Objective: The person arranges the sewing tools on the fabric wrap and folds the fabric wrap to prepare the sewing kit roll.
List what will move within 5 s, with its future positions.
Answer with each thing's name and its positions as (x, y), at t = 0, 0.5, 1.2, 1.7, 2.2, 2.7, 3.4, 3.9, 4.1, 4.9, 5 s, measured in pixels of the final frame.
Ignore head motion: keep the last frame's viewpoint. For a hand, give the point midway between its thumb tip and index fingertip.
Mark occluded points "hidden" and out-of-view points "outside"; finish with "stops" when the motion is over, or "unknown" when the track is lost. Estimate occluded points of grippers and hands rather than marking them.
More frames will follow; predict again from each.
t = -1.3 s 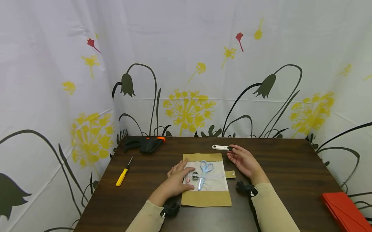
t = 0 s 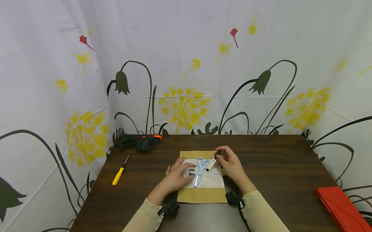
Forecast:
white thread snips with black cap: (213, 162) (211, 163) (210, 160) (210, 161) (210, 161) (212, 162) (211, 162) (209, 164) (208, 169) (206, 174) (207, 174)
left hand: (188, 172) (196, 172) (197, 172) (197, 171) (198, 171) (197, 169) stops
right hand: (209, 152) (207, 153) (202, 152) (204, 153) (203, 153) (206, 154) (205, 154) (202, 156) (201, 158) (201, 162) (201, 162)

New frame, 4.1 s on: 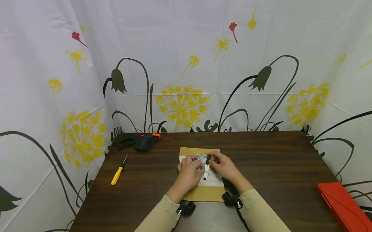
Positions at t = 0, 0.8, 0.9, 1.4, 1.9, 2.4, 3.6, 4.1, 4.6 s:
white thread snips with black cap: (207, 168) (205, 174) (206, 173) (206, 173) (209, 165) (208, 160) (208, 157) hidden hidden
tan fabric wrap with white lining: (201, 175) (201, 175) (201, 175) (201, 175) (203, 172) (204, 167) (206, 159) (206, 165) (206, 173)
left hand: (197, 169) (197, 170) (195, 167) (179, 159) (180, 161) (182, 167) (182, 163) (180, 161) (180, 166)
right hand: (200, 157) (200, 161) (200, 161) (204, 178) (214, 167) (216, 160) (215, 171) (217, 162) (216, 163)

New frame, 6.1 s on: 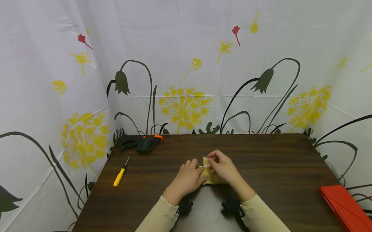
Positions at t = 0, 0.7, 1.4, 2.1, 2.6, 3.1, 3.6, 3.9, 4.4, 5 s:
right hand: (201, 157) (200, 160) (201, 163) (201, 164) (203, 167) (202, 171) (201, 169) stops

